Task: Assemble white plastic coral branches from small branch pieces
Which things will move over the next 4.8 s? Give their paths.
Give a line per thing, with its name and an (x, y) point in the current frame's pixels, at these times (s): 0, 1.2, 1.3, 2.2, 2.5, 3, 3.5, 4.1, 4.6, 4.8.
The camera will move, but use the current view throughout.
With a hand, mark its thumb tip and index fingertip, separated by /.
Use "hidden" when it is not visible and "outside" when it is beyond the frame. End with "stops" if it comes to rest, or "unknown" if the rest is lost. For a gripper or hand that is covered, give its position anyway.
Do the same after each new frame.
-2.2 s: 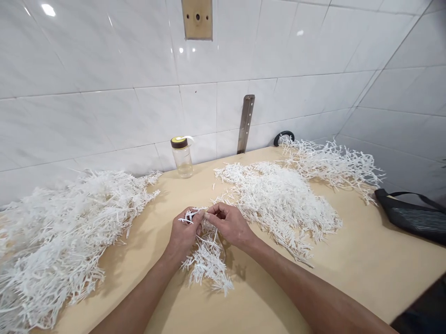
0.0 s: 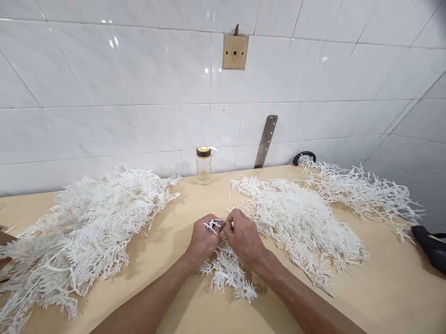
left hand: (228, 221)/(221, 230) (223, 215)/(220, 219) (225, 215)/(222, 219) (221, 214)/(215, 228) (224, 215)/(217, 227) (223, 219)/(220, 225) (222, 220)/(220, 228) (226, 220)/(221, 229) (226, 221)/(223, 230) (226, 222)/(225, 230)

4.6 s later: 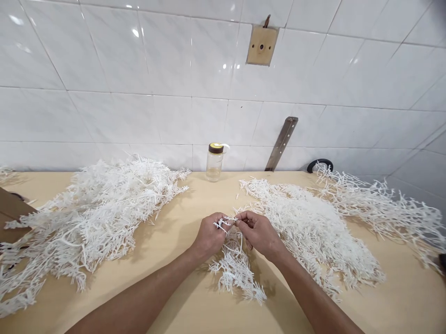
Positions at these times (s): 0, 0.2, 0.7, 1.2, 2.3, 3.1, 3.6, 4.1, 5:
right hand: (237, 222)/(235, 225) (236, 223)/(235, 227) (239, 225)/(237, 229) (240, 227)/(237, 230) (232, 219)/(231, 226) (235, 223)/(232, 227) (236, 222)/(234, 226) (270, 204)/(272, 203) (236, 227)/(233, 232)

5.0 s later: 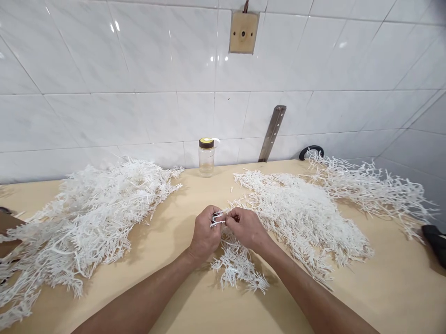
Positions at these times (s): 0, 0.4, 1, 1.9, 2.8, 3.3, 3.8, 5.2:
white plastic coral branch: (236, 259) (230, 252) (231, 252) (235, 255) (230, 243) (228, 241) (225, 242) (213, 237)
left hand: (224, 216)/(222, 221) (223, 208)/(221, 216) (226, 208)/(221, 216) (227, 209)/(222, 217) (221, 203)/(219, 214) (211, 196)/(218, 207) (210, 195)/(222, 210) (217, 206)/(215, 202)
right hand: (229, 220)/(227, 225) (237, 208)/(236, 213) (226, 213)/(226, 216) (230, 216)/(226, 221) (253, 196)/(255, 200) (236, 211)/(242, 221) (230, 219)/(231, 223) (225, 221)/(222, 206)

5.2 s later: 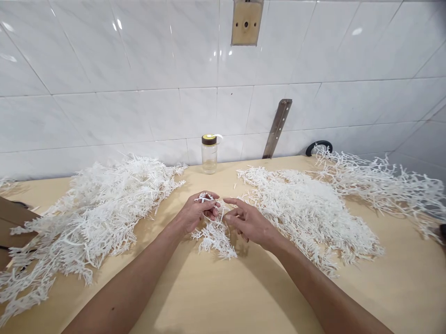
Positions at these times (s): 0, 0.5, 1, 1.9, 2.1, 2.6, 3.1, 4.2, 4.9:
white plastic coral branch: (215, 232) (202, 231) (207, 240) (204, 232) (206, 223) (205, 231) (210, 226) (207, 206) (212, 208)
left hand: (219, 201)/(217, 198) (210, 199)/(210, 195) (219, 198)/(220, 200) (205, 193)/(201, 189) (196, 189)/(190, 187) (207, 193)/(201, 198) (204, 188)/(199, 186) (221, 204)/(219, 212) (225, 205)/(223, 209)
right hand: (227, 217)/(224, 202) (246, 204)/(243, 197) (228, 224)/(218, 217) (229, 230)/(228, 232) (234, 228)/(235, 232) (231, 225)/(234, 230) (232, 218)/(232, 223) (230, 212)/(230, 216) (232, 202)/(232, 205)

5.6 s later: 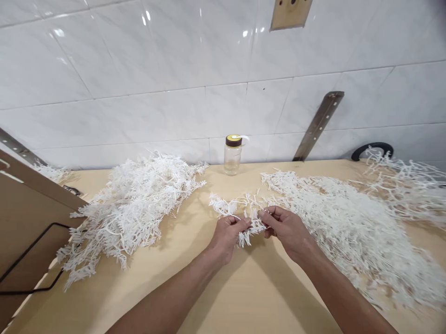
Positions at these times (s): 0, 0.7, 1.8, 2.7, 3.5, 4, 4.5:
white plastic coral branch: (238, 215) (245, 207) (243, 208) (242, 210) (243, 211) (242, 210) (241, 207)
left hand: (254, 219)/(249, 227) (254, 210)/(248, 222) (254, 214)/(249, 225) (257, 219)/(251, 230) (256, 219)/(246, 230) (257, 219)/(247, 230) (251, 215)/(243, 225)
right hand: (259, 212)/(264, 220) (267, 214)/(264, 224) (260, 220)/(263, 232) (260, 228)/(261, 233) (261, 225)/(261, 232) (262, 225)/(264, 233) (264, 228)/(269, 231)

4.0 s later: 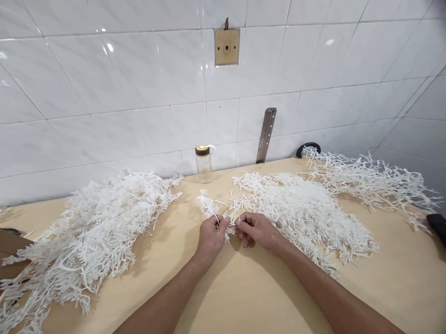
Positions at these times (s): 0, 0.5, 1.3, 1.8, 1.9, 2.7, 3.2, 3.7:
right hand: (236, 221)/(239, 229) (239, 225)/(243, 226) (233, 221)/(237, 231) (238, 226)/(239, 230) (238, 223)/(240, 229) (241, 211)/(241, 220) (236, 215)/(236, 221) (235, 221)/(239, 230)

